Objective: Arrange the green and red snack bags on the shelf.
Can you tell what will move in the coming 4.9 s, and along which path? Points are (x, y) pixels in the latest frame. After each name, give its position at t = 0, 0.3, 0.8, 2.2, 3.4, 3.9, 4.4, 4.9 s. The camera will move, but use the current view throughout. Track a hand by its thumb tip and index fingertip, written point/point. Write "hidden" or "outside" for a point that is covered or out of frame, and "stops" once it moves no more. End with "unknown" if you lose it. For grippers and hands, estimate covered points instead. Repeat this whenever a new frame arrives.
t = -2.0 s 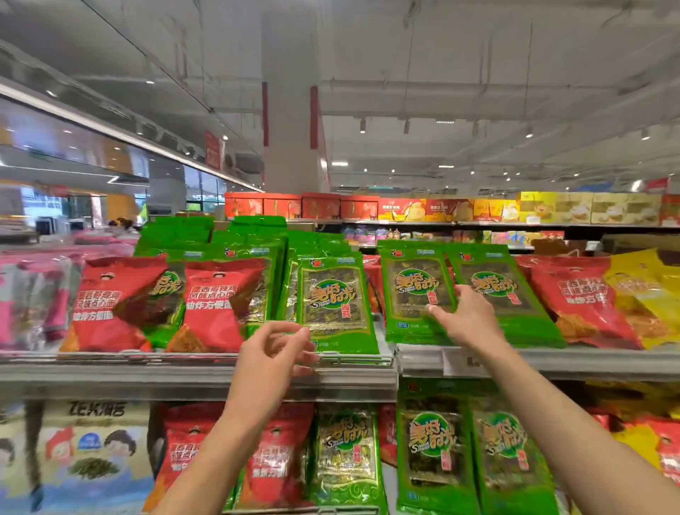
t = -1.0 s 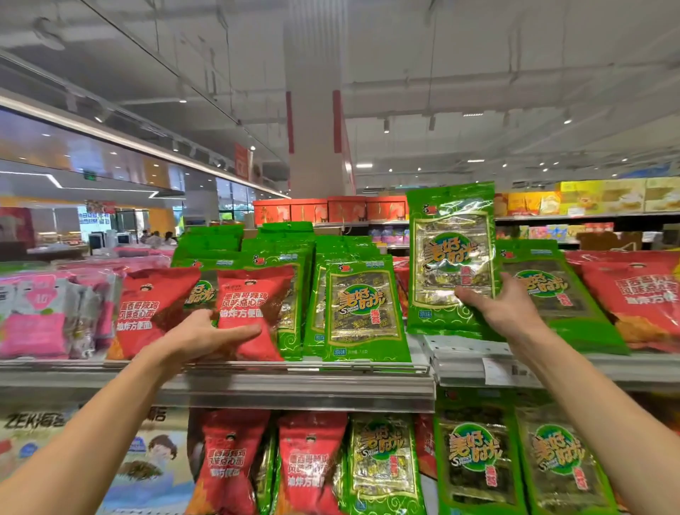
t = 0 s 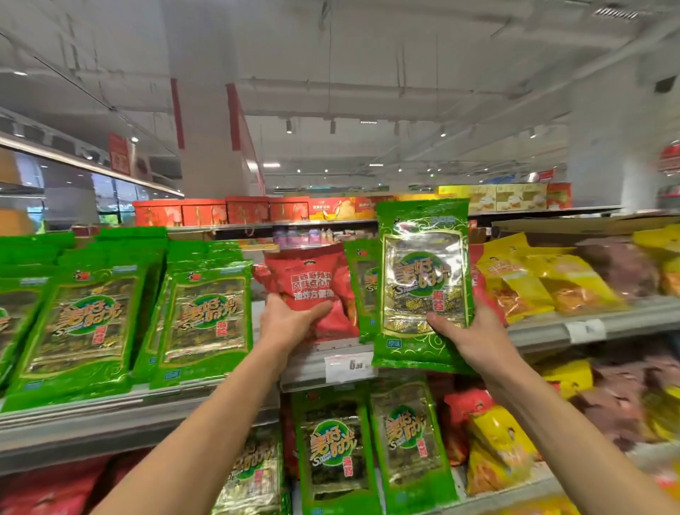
green seaweed pack: (423, 282) (398, 285) (207, 275) (79, 332) (87, 326) stops
green seaweed pack: (364, 287) (364, 287) (364, 287) (364, 287) (364, 287) (397, 289) (380, 290) (398, 263)
red noodle snack bag: outside outside outside outside (290, 276) (311, 288) (302, 298) (312, 288)
left hand: (336, 305)/(302, 299) (331, 305)/(316, 317) (89, 378)/(72, 378) outside (317, 296)/(298, 290) (343, 304)/(315, 302) (336, 310)/(300, 305) (347, 298)/(315, 294)
right hand: (423, 308)/(452, 278) (400, 313)/(420, 293) (199, 306)/(243, 282) (75, 351)/(139, 319) (406, 288)/(422, 289) (387, 295)/(413, 293) (372, 298)/(401, 292) (398, 279)/(414, 278)

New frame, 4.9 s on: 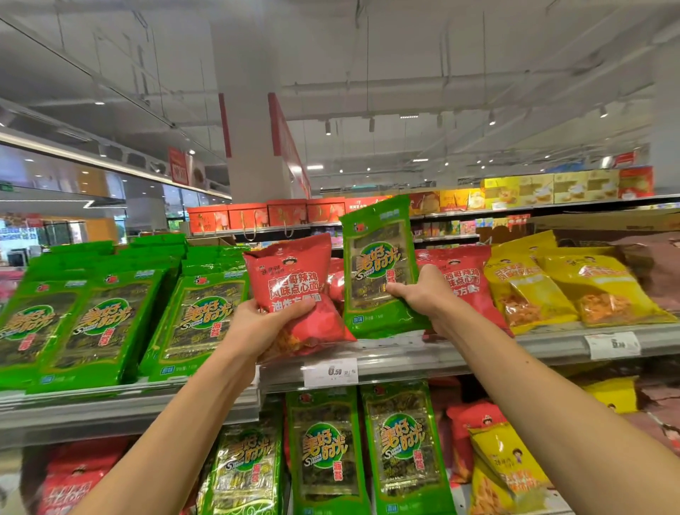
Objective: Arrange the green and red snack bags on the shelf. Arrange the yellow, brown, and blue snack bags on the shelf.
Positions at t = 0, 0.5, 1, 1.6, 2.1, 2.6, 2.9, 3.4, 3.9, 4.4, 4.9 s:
green seaweed pack: (379, 268) (490, 262) (465, 285) (304, 278) (118, 286) (47, 320) (44, 326) (45, 327) (45, 327) hidden hidden
red noodle snack bag: (295, 293) (380, 278) (379, 288) (377, 295) stops
left hand: (316, 304)/(296, 299) (404, 289)/(382, 284) (401, 298)/(363, 284) (190, 363)/(177, 362) outside outside outside (39, 373)/(38, 368) (305, 341)/(300, 342) (484, 307)/(448, 287) (500, 300)/(433, 298)
right hand: (385, 284)/(404, 283) (500, 290)/(514, 277) (473, 311)/(485, 302) (289, 312)/(304, 300) (68, 312)/(126, 295) outside/(53, 331) outside/(52, 327) (74, 351)/(87, 351) (417, 348)/(424, 348) (585, 320)/(593, 314) (517, 293)/(531, 287)

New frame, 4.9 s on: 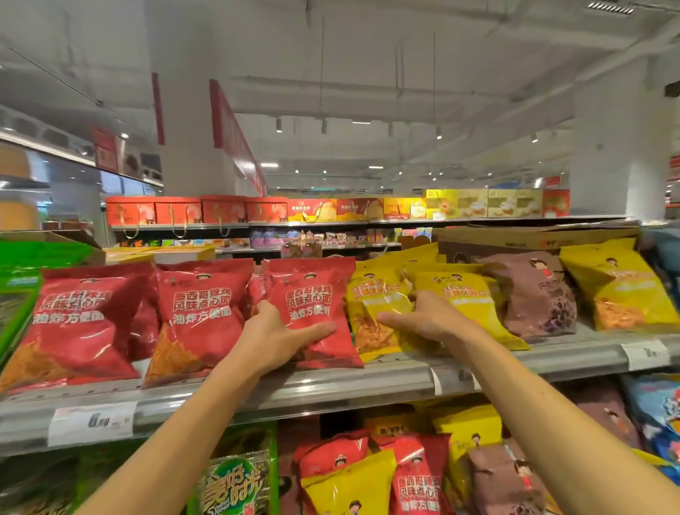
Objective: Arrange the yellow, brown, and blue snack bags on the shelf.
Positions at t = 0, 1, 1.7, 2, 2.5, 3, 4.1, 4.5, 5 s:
red noodle snack bag: (311, 310) (305, 307) (297, 312) stops
brown chocolate ring snack bag: (535, 293) (535, 293) (535, 293) (552, 293) (531, 295) (598, 276) (634, 289) stops
yellow snack bag: (618, 285) (618, 285) (618, 285) (618, 285) (607, 287) outside (548, 276) (523, 290) (525, 293)
left hand: (337, 325)/(285, 316) (336, 325)/(269, 285) (499, 316)/(480, 291) (593, 296)/(531, 264) (570, 300)/(513, 286) (642, 287)/(580, 271) (562, 334)/(526, 329) (560, 339)/(530, 336) (606, 313)/(588, 319)
right hand: (374, 315)/(400, 306) (370, 315)/(386, 304) (545, 276)/(538, 279) (633, 281)/(655, 265) (611, 309)/(608, 293) outside (556, 296)/(567, 273) (528, 314)/(520, 297) (607, 285)/(595, 277)

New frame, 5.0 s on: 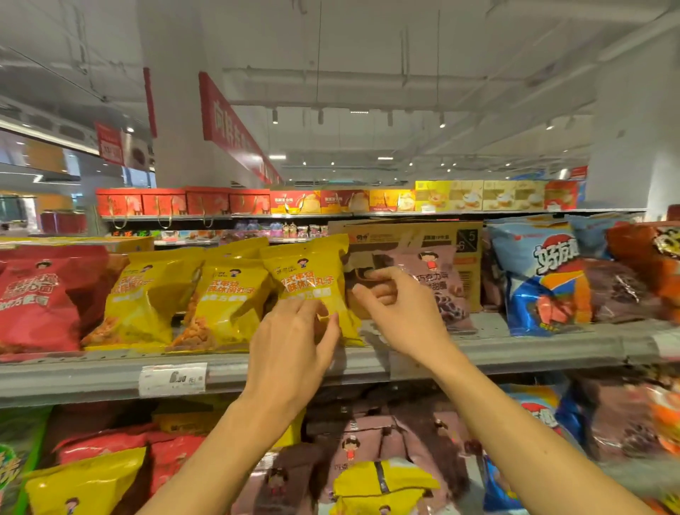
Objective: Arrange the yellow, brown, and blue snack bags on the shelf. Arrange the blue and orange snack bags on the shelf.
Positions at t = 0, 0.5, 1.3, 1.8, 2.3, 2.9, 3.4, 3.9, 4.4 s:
blue potato chip bag: (545, 276) (545, 276) (540, 274) (574, 256) (614, 273) (619, 277) stops
brown chocolate ring snack bag: (619, 290) (619, 290) (597, 288) outside outside (571, 268) (522, 281) (517, 285) (517, 285)
left hand: (335, 315)/(323, 321) (531, 303)/(506, 289) (572, 295)/(552, 291) (615, 276)/(581, 270) (651, 293)/(633, 300) (531, 334)/(507, 334) (521, 329)/(504, 332) (619, 314)/(618, 318) outside
right hand: (353, 284)/(368, 274) (595, 290)/(601, 297) (585, 296)/(592, 294) (672, 273)/outside outside (569, 285)/(589, 269) (521, 299)/(549, 288) (619, 290)/(608, 282) outside

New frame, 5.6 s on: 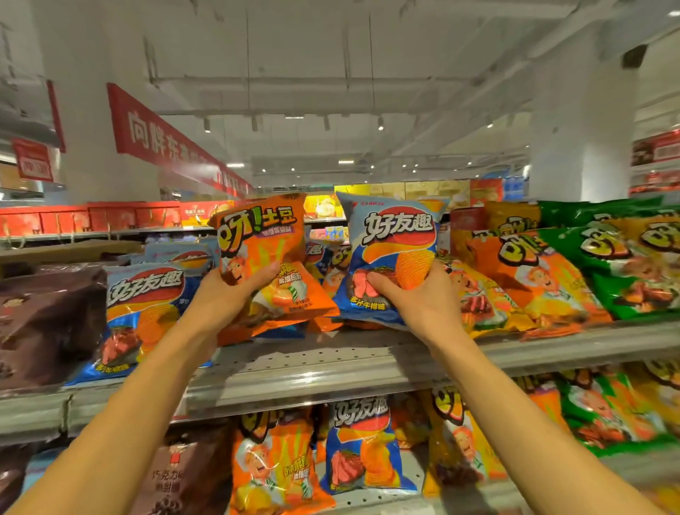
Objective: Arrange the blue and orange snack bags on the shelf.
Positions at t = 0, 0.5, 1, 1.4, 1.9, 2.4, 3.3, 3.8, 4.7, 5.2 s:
orange potato stick bag: (271, 265) (244, 257) (345, 284) (354, 288) stops
blue potato chip bag: (389, 258) (371, 269) (484, 258) (453, 277) (336, 268) (256, 298) (238, 305) stops
yellow potato stick bag: (478, 297) (478, 297) (478, 297) (478, 297) (478, 297) (478, 297) (478, 297) (461, 288) (454, 244) (542, 263)
orange potato stick bag: (537, 279) (537, 279) (537, 279) (537, 279) (537, 279) (537, 279) (537, 279) (535, 282) (555, 252) outside
left hand: (278, 267)/(266, 267) (263, 256)/(241, 250) (370, 288)/(307, 279) (377, 293)/(330, 284) (255, 375)/(206, 376) (229, 362)/(202, 358) (412, 302)/(399, 305) (496, 278)/(474, 310) (495, 260)/(445, 254) (590, 280)/(512, 263)
right hand: (366, 274)/(399, 264) (352, 287)/(382, 270) (464, 275)/(476, 260) (435, 299)/(462, 279) (311, 292)/(350, 271) (220, 321)/(277, 300) (459, 258)/(462, 257) (547, 280)/(544, 293) (565, 272)/(564, 253) outside

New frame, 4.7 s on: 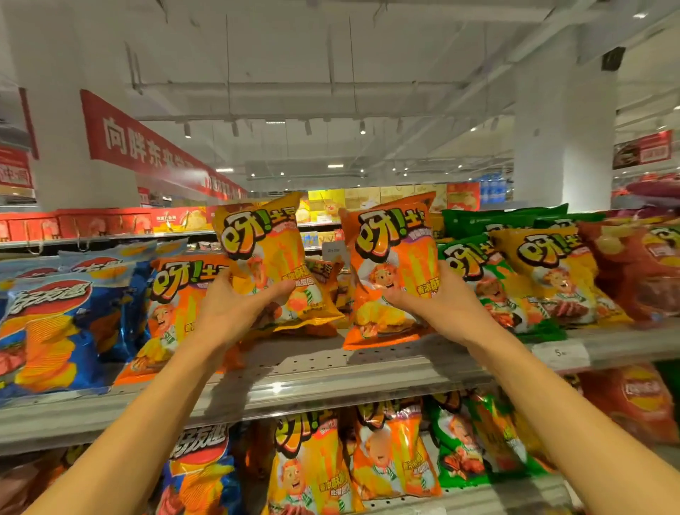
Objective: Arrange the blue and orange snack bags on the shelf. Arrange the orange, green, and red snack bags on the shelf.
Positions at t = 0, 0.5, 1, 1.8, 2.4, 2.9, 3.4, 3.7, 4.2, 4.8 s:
yellow potato stick bag: (273, 263) (392, 280) (393, 284) (395, 297) stops
orange potato stick bag: (393, 270) (510, 276) (495, 284) (292, 301) (291, 305) stops
green potato stick bag: (492, 285) (492, 285) (492, 285) (492, 285) (492, 285) (492, 285) (490, 288) (489, 287) (494, 282) (551, 266)
yellow potato stick bag: (560, 276) (560, 276) (560, 276) (560, 276) (560, 276) (560, 276) (551, 276) (540, 276) (540, 249) outside
left hand: (296, 282)/(264, 273) (419, 301)/(366, 280) (431, 312)/(394, 296) (255, 368)/(227, 374) (273, 347)/(252, 360) (483, 295)/(479, 302) (544, 289)/(486, 312) (531, 294)/(510, 306) (524, 288)/(522, 312) (598, 280)/(555, 268)
right hand: (383, 294)/(404, 271) (493, 300)/(505, 277) (481, 308)/(499, 286) (270, 310)/(307, 302) (268, 310)/(310, 309) (520, 262)/(515, 259) (565, 283)/(576, 300) (543, 290)/(577, 295) (559, 270)/(581, 253) outside

